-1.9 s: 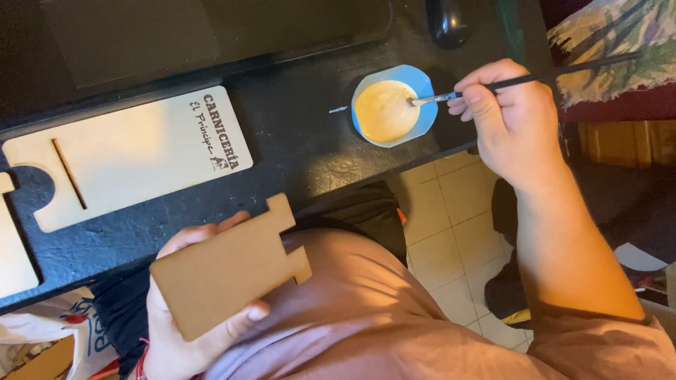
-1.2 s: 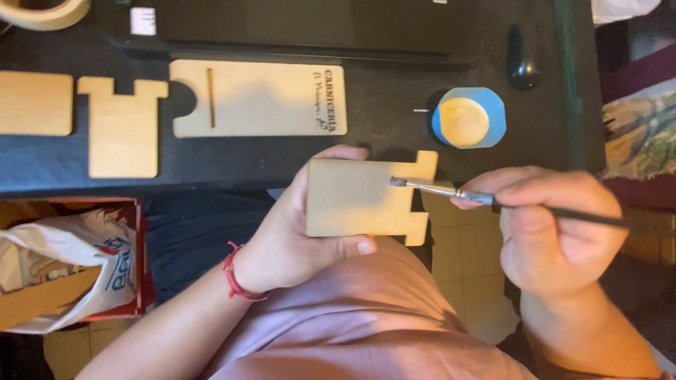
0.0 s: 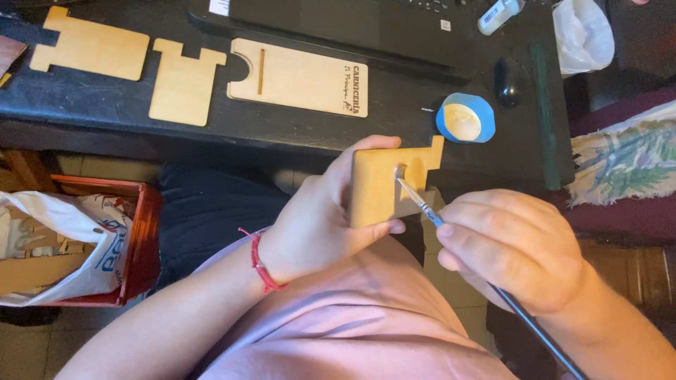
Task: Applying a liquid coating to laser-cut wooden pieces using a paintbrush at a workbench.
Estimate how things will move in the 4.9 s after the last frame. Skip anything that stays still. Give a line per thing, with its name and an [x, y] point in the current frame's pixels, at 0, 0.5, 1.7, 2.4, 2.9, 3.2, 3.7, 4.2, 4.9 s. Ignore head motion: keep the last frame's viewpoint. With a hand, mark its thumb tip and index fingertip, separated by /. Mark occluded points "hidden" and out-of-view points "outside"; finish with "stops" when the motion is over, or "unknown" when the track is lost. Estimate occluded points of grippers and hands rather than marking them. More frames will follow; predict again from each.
notched wooden piece with two tabs: [393, 184] [392, 180] [384, 187] [373, 189] [373, 202] [375, 206] [373, 207] [370, 206] [374, 210]
black-handled paintbrush: [493, 281] [511, 201] [562, 222] [581, 217] [605, 198] [605, 208] [602, 227] [567, 282] [611, 208]
left hand: [401, 231]/[392, 145] [404, 229]/[390, 140] [386, 241]/[383, 144] [368, 244]/[368, 145] [365, 257]/[370, 157] [365, 260]/[370, 162] [365, 260]/[369, 165] [363, 262]/[367, 163] [366, 265]/[371, 165]
right hand: [439, 255]/[448, 231] [507, 204]/[498, 181] [579, 246]/[557, 219] [581, 232]/[566, 210] [595, 199]/[583, 184] [589, 208]/[571, 198] [623, 235]/[600, 214] [519, 267]/[524, 258] [610, 208]/[589, 192]

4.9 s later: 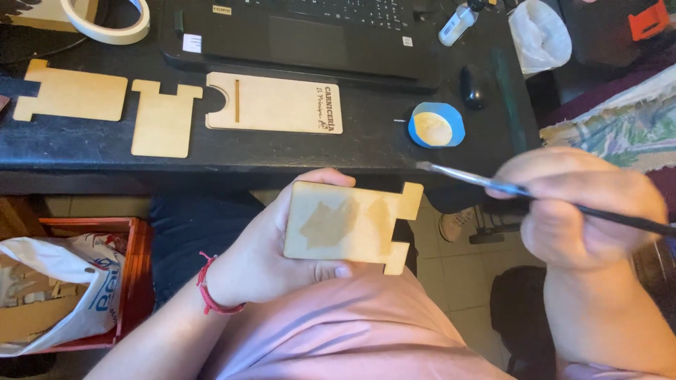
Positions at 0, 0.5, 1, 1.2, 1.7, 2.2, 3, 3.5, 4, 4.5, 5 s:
notched wooden piece with two tabs: [348, 224] [346, 222] [345, 221] [347, 224] [343, 225] [344, 230] [340, 222] [337, 214] stops
black-handled paintbrush: [555, 201] [536, 247] [539, 264] [523, 243] [528, 241] [564, 211] [518, 256] [518, 305] [496, 311] [501, 296] [500, 318]
left hand: [344, 277]/[342, 182] [342, 275]/[342, 183] [341, 274]/[337, 181] [345, 277]/[341, 183] [339, 278]/[338, 185] [338, 283]/[338, 188] [339, 275]/[336, 182] [341, 266]/[335, 173] [339, 263]/[332, 171] stops
right hand: [552, 201]/[536, 188] [526, 258]/[512, 238] [543, 278]/[522, 262] [514, 258]/[503, 239] [520, 246]/[511, 232] [573, 209]/[557, 199] [511, 270]/[507, 247] [517, 326]/[493, 291] [471, 323]/[476, 296] [500, 314]/[488, 290] [482, 334]/[487, 310]

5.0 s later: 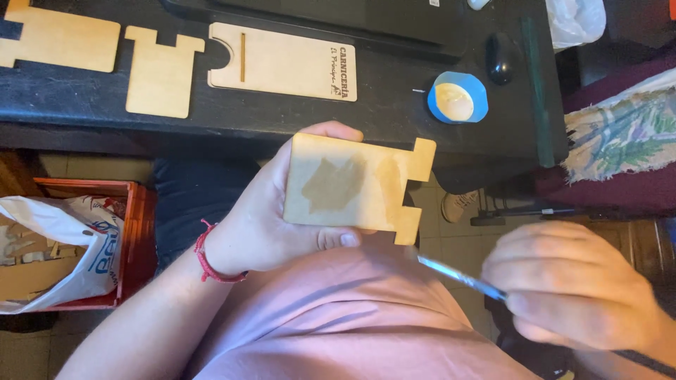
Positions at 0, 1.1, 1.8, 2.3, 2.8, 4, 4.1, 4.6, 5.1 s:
notched wooden piece with two tabs: [353, 185] [358, 197] [355, 196] [355, 196] [361, 207] [351, 187] [352, 187] [357, 189] [359, 197]
black-handled paintbrush: [533, 311] [551, 224] [531, 271] [545, 211] [579, 207] [523, 261] [526, 248] [510, 282] [517, 221]
left hand: [353, 244]/[349, 138] [355, 259]/[355, 151] [354, 253]/[358, 149] [354, 254]/[356, 152] [355, 265]/[360, 161] [359, 246]/[347, 143] [359, 243]/[342, 140] [368, 250]/[350, 144] [363, 256]/[353, 150]
right hand: [510, 327]/[519, 303] [545, 243]/[545, 218] [493, 268]/[500, 256] [533, 227]/[529, 200] [587, 222]/[574, 196] [503, 269]/[494, 249] [518, 262]/[519, 243] [488, 287]/[491, 268] [508, 232]/[506, 214]

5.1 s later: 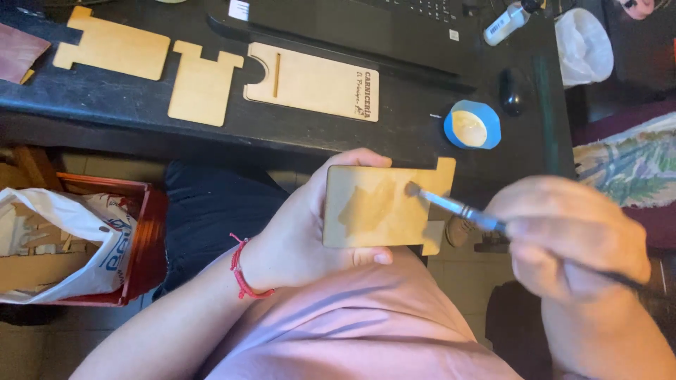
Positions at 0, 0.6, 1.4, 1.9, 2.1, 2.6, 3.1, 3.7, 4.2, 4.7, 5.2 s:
notched wooden piece with two tabs: [383, 207] [388, 210] [386, 219] [398, 233] [409, 235] [388, 219] [388, 223] [382, 277] [387, 170] [388, 168] [379, 185]
black-handled paintbrush: [530, 237] [531, 239] [556, 251] [618, 304] [623, 318] [592, 284] [560, 201] [498, 171] [531, 177] [506, 185] [501, 204]
left hand: [385, 261]/[380, 163] [387, 264]/[388, 168] [388, 270]/[386, 177] [381, 264]/[385, 213] [372, 241]/[398, 237] [385, 276]/[378, 173] [368, 279]/[383, 177] [350, 286]/[415, 274] [359, 197]/[350, 121] [354, 281]/[331, 91] [373, 250]/[357, 135]
right hand: [522, 247]/[520, 231] [513, 247]/[509, 229] [532, 253]/[532, 232] outside/[641, 303] outside/[644, 318] [615, 319]/[606, 291] [551, 214]/[542, 197] [443, 198]/[480, 192] [465, 172]/[511, 173] [451, 174]/[492, 183] [442, 191]/[484, 201]

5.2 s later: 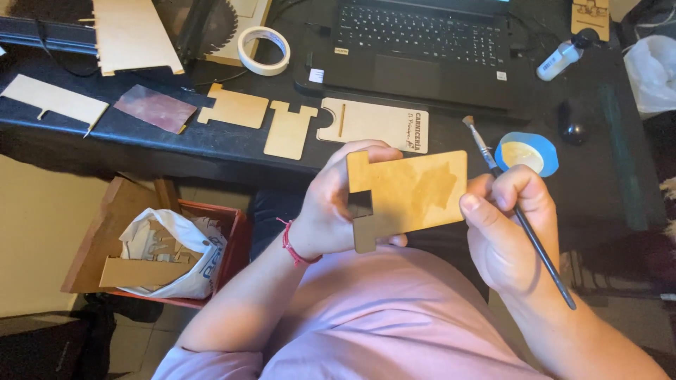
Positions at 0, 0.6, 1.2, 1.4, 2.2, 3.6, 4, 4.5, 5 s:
notched wooden piece with two tabs: [410, 195] [395, 201] [396, 194] [394, 188] [394, 199] [369, 198] [373, 212] [374, 221] [376, 227]
black-handled paintbrush: [520, 213] [552, 206] [511, 262] [487, 290] [559, 206] [590, 202] [590, 229] [570, 289] [601, 237]
left hand: [403, 244]/[391, 157] [383, 245]/[369, 162] [404, 241]/[359, 180] [376, 220]/[355, 183] [404, 246]/[369, 195] [375, 250]/[329, 169] [357, 254]/[340, 167] [351, 263]/[347, 176] [349, 270]/[357, 178]
right hand: [466, 203]/[505, 212] [607, 226]/[526, 169] [472, 225]/[455, 212] [452, 266]/[430, 246] [532, 183]/[491, 185] [584, 206]/[548, 186] [553, 233]/[529, 235] [535, 287]/[506, 278] [576, 237]/[544, 219]

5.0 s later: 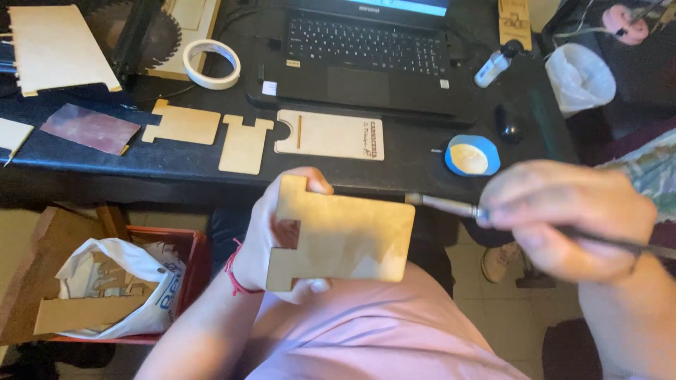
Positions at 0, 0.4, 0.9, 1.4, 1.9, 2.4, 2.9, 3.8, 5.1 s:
notched wooden piece with two tabs: [343, 237] [340, 236] [348, 230] [340, 227] [343, 223] [348, 231] [338, 221] [345, 229] [347, 228]
black-handled paintbrush: [544, 229] [543, 240] [521, 309] [519, 295] [520, 275] [508, 273] [513, 289] [506, 307] [502, 298]
left hand: [319, 285]/[320, 190] [314, 284]/[318, 192] [327, 274]/[329, 188] [316, 271]/[327, 188] [322, 268]/[328, 182] [334, 276]/[342, 197] [314, 265]/[328, 182] [323, 271]/[339, 192] [322, 276]/[339, 190]
right hand: [523, 231]/[496, 217] [515, 243]/[491, 232] [493, 316]/[466, 301] [489, 301]/[472, 289] [523, 285]/[496, 268] [484, 284]/[461, 254] [504, 298]/[483, 282] [479, 311]/[458, 290] [474, 306]/[468, 290]

